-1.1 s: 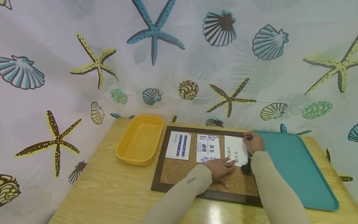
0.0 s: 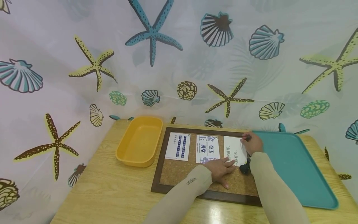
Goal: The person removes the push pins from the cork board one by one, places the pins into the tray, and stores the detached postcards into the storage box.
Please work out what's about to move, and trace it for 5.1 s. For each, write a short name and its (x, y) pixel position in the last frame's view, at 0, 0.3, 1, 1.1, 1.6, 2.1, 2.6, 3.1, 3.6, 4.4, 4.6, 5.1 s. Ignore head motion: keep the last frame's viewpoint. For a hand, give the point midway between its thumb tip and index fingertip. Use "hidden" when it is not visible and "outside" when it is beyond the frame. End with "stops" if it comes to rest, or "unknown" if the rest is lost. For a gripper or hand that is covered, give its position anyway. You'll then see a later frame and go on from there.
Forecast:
small pale push pin: (242, 138) (241, 139) (242, 139) (241, 139) (241, 139) (242, 139) (242, 138) (242, 139) (242, 138) (243, 138) (244, 138) (251, 143)
right hand: (240, 137) (240, 137) (241, 137) (241, 137) (241, 137) (241, 138) (240, 137) (240, 136) (241, 136) (242, 136) (243, 137) (250, 139)

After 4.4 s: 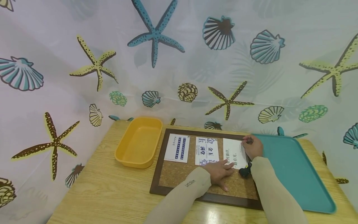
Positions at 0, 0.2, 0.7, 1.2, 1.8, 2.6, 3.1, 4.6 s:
small pale push pin: (242, 141) (243, 141) (251, 146) (263, 148) (274, 161) (275, 168) stops
right hand: (241, 139) (242, 139) (249, 142) (260, 145) (271, 157) (273, 161) (274, 160) (239, 166)

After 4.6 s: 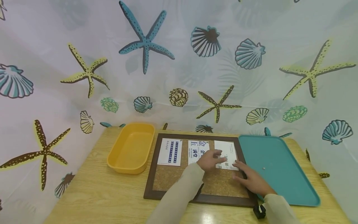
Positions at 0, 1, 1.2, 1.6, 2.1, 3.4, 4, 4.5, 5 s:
white postcard with green Chinese text: (227, 154) (227, 154) (227, 154) (226, 155) (226, 155) (226, 154) (224, 152) (212, 147) (197, 141)
left hand: (223, 153) (215, 145) (215, 145) (216, 145) (215, 144) (217, 151) (213, 148) (202, 143) (188, 137)
right hand: (230, 166) (227, 173) stops

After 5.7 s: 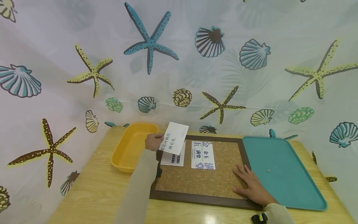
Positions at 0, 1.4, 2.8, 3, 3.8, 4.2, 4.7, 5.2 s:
white postcard with green Chinese text: (174, 138) (134, 139) (132, 146) (134, 151) stops
left hand: (166, 135) (125, 137) (126, 141) (126, 139) (129, 137) (135, 133) (144, 130) (156, 130)

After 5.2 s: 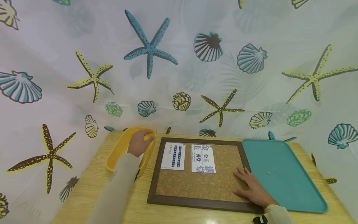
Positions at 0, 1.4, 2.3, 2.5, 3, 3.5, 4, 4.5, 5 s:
left hand: (156, 134) (190, 154) (202, 170) (203, 172) (204, 176) stops
right hand: (231, 176) (229, 157) (225, 150) (225, 149) (220, 146) (217, 145) (213, 144) (211, 145) (210, 144)

